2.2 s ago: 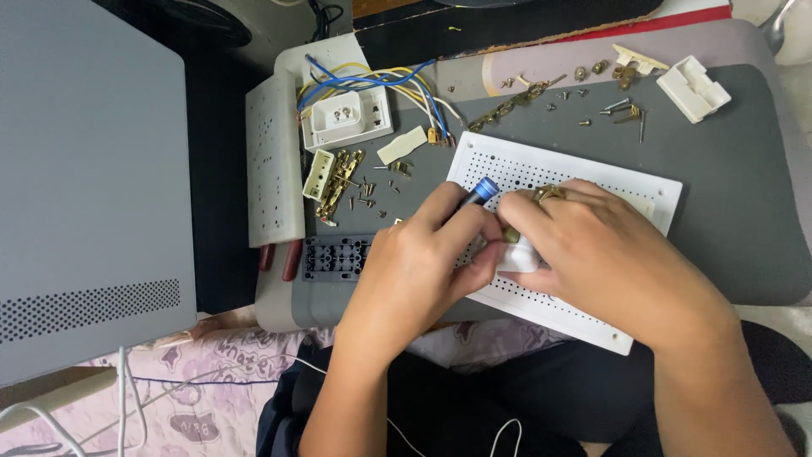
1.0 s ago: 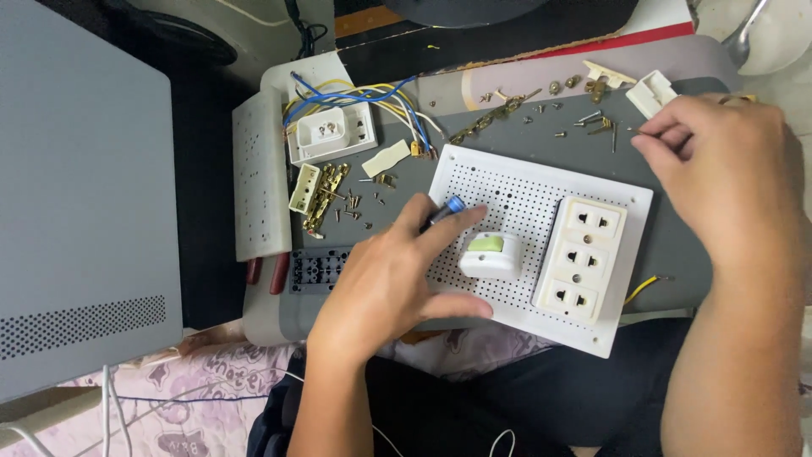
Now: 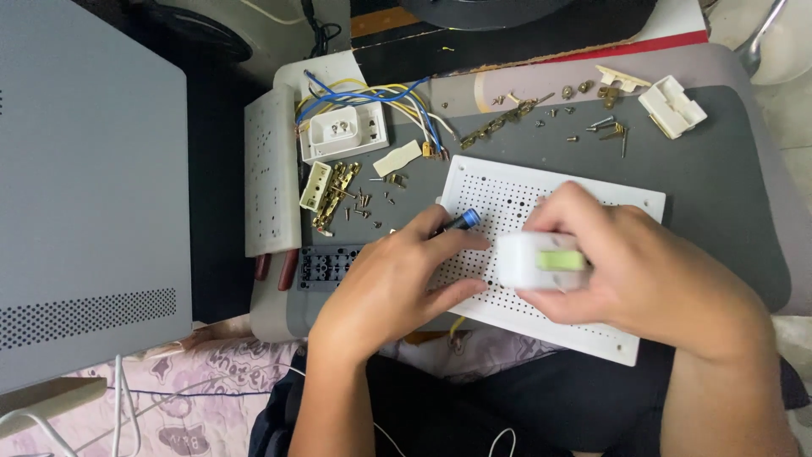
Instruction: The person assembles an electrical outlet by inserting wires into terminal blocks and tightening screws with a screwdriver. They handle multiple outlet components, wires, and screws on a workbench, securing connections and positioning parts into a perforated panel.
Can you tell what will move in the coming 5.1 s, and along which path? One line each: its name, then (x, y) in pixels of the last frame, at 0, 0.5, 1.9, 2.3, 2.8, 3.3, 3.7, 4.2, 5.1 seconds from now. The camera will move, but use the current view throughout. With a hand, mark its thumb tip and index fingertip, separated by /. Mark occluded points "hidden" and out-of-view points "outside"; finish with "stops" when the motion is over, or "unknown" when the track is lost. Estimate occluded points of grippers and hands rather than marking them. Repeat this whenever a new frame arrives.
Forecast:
black screwdriver with blue cap: (458, 223) (461, 226) (472, 256) (472, 251) (439, 258) (483, 237) (479, 259) (259, 195) (272, 195)
white switch with green rocker: (540, 260) outside (530, 212) (527, 213) (525, 210) (525, 209) (523, 204) (581, 177) (563, 196)
longer yellow wire: hidden (756, 331) (589, 346) (584, 347) (577, 345) (495, 325) (445, 305) (370, 276) (344, 68)
shorter yellow wire: hidden (647, 319) (545, 298) (542, 299) (533, 299) (491, 348) (515, 337) (544, 324) (550, 332)
left hand: (481, 284)/(483, 243) (467, 269)/(482, 243) (450, 289)/(460, 283) (460, 280)/(452, 268) (438, 273)/(407, 254) (507, 247)/(494, 223) (478, 277)/(489, 261) (321, 160)/(322, 183) (302, 162)/(347, 203)
right hand: (531, 300)/(545, 230) (742, 261)/(695, 260) (544, 181)/(505, 184) (544, 182)/(505, 182) (543, 186)/(505, 178) (535, 204)/(505, 179) (527, 208)/(529, 177) (594, 165)/(568, 148) (582, 166)/(547, 163)

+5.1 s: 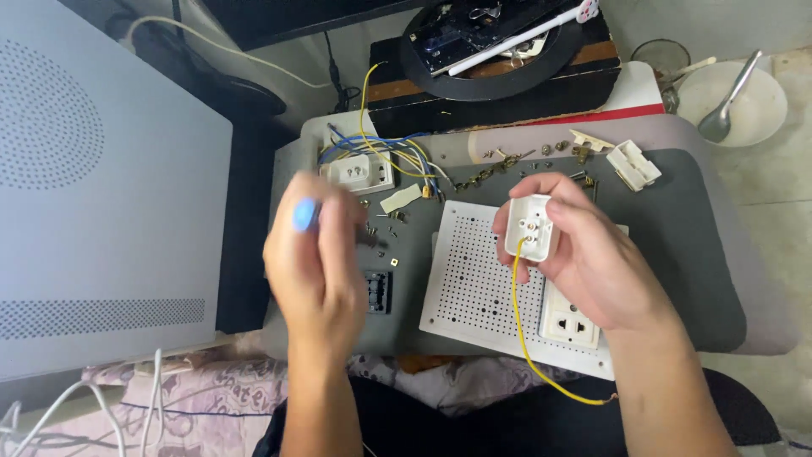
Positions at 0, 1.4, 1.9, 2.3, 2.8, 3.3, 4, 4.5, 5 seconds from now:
black screwdriver with blue cap: (306, 215) (453, 252) (465, 246) (475, 256) (477, 254) (475, 257) (469, 258) (468, 257) (492, 252)
shorter yellow wire: (521, 343) (487, 324) (496, 325) (501, 320) (505, 316) (495, 319) (490, 322) (487, 323) (461, 336)
left hand: (329, 193)/(358, 224) (446, 265)/(446, 254) (451, 261)/(442, 256) (470, 271)/(457, 255) (471, 271)/(464, 252) (468, 272)/(457, 260) (464, 270)/(445, 260) (463, 271)/(449, 257) (496, 280)/(474, 256)
right hand: (547, 206)/(520, 203) (535, 208)/(508, 203) (547, 206)/(524, 201) (548, 219)/(520, 213) stops

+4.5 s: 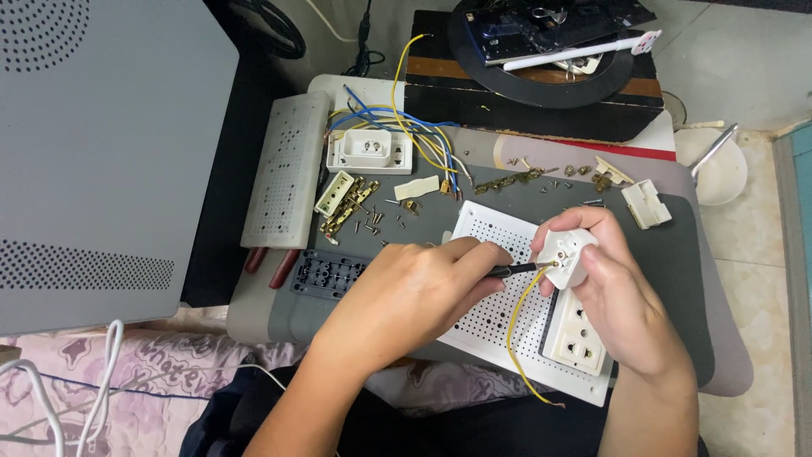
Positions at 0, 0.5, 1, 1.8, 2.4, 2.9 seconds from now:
black screwdriver with blue cap: (504, 270) (526, 268) (513, 262) (441, 103) (432, 213) (434, 214)
white switch with green rocker: (566, 256) (570, 251) (611, 246) (735, 200) (673, 188) (670, 184)
shorter yellow wire: (509, 341) (496, 356) (480, 242) (463, 114) (425, 94) (425, 94)
left hand: (495, 284)/(483, 266) (527, 299)/(504, 269) (509, 279)/(482, 275) (422, 123)/(423, 104) (444, 242)/(433, 221) (424, 232)/(435, 215)
right hand: (584, 248)/(554, 234) (588, 245)/(569, 226) (628, 229)/(607, 213) (742, 209)/(739, 164) (694, 196)/(688, 168) (612, 294)/(594, 249)

